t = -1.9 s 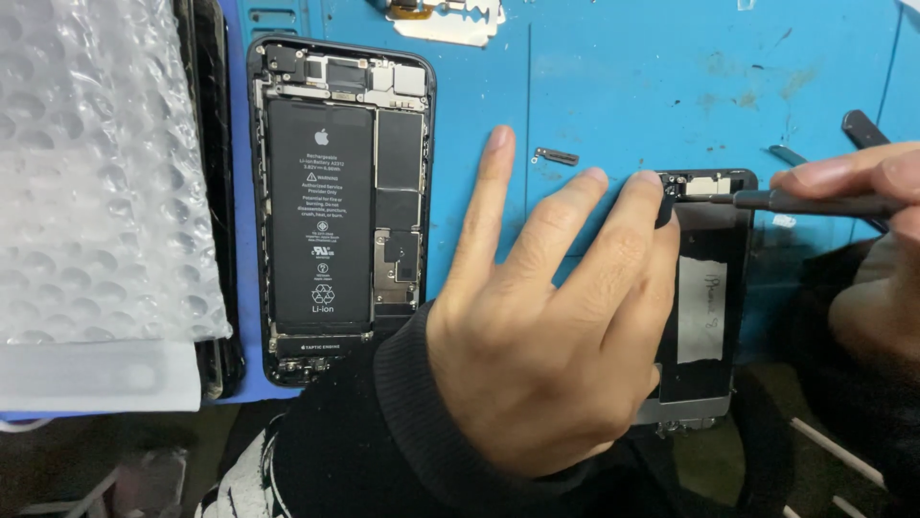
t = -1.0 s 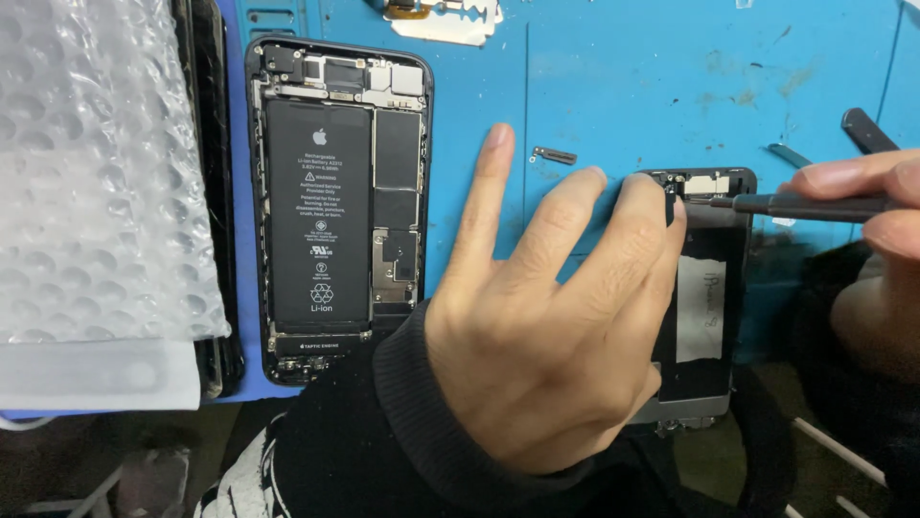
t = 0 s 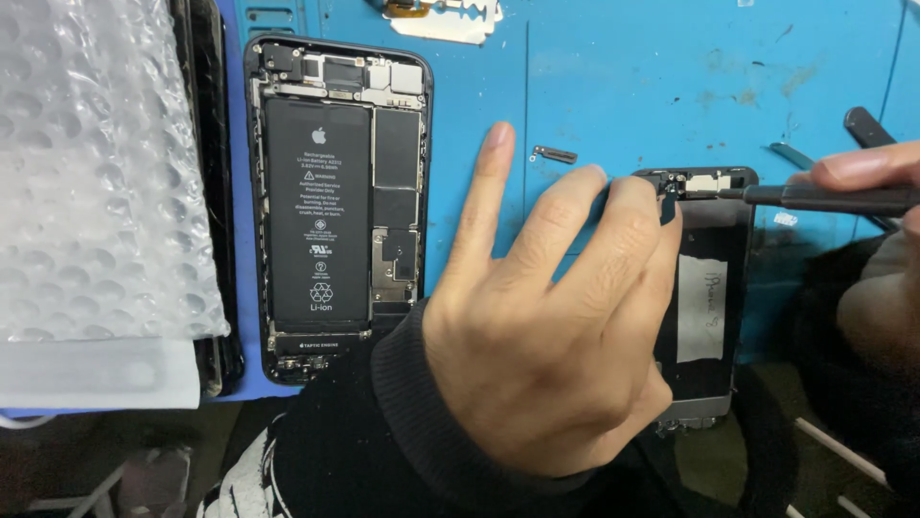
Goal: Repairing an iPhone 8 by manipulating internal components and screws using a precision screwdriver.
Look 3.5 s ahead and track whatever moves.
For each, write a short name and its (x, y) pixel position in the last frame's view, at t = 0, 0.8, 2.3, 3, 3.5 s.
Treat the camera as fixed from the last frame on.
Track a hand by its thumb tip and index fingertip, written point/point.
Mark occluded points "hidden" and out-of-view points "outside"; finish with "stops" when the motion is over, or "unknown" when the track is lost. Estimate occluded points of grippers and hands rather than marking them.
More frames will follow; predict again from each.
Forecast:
dark precision screwdriver: (812, 197) (812, 211) (806, 211) (808, 214) (810, 222)
left hand: (658, 288)/(661, 217) (656, 284)/(663, 214) (665, 253)/(665, 212) (668, 255)/(664, 215) (660, 272)/(666, 215)
right hand: (877, 198)/(807, 189) (875, 213)/(811, 193) (852, 222)/(811, 195) (848, 238)/(798, 205) (852, 256)/(837, 214)

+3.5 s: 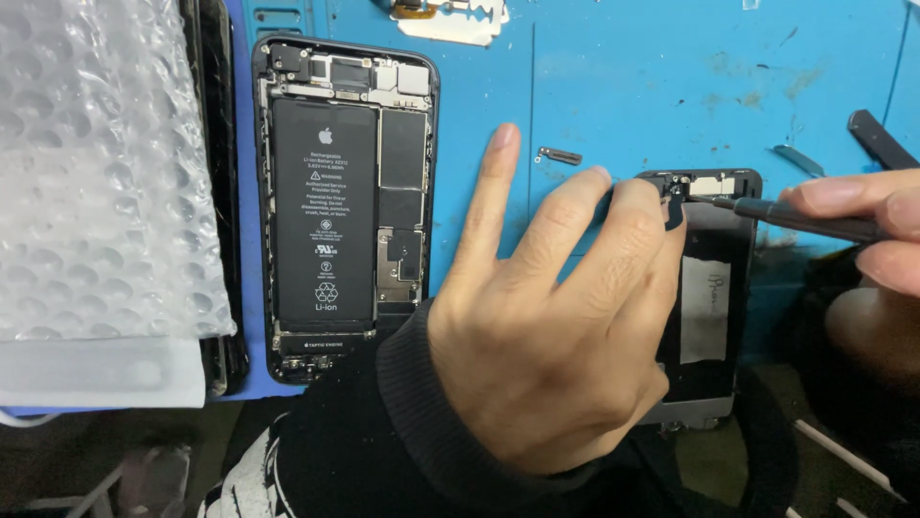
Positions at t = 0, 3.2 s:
dark precision screwdriver: (816, 222) (813, 203)
left hand: (668, 272)/(674, 215) (652, 291)/(668, 218)

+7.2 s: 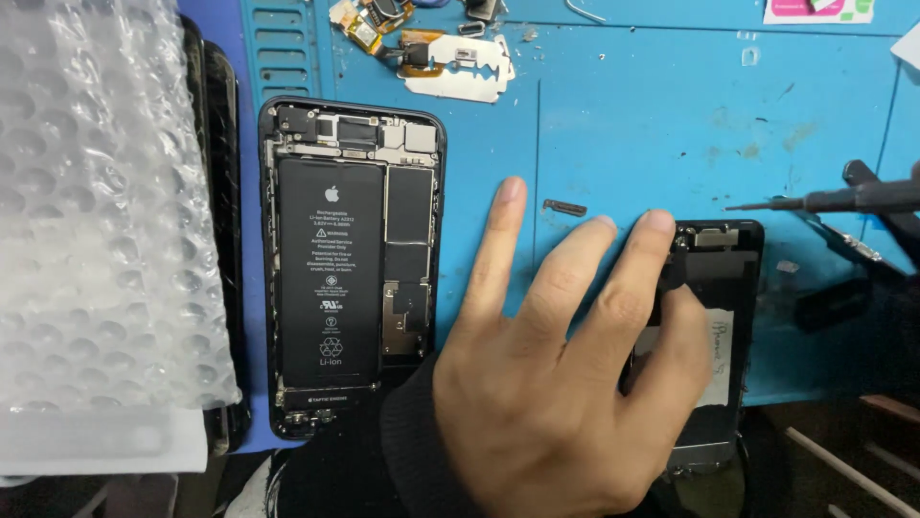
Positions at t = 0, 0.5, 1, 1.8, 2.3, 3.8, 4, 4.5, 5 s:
dark precision screwdriver: (848, 199) (876, 222) (888, 233) (790, 193) (770, 190) (911, 147) (888, 144) hidden hidden

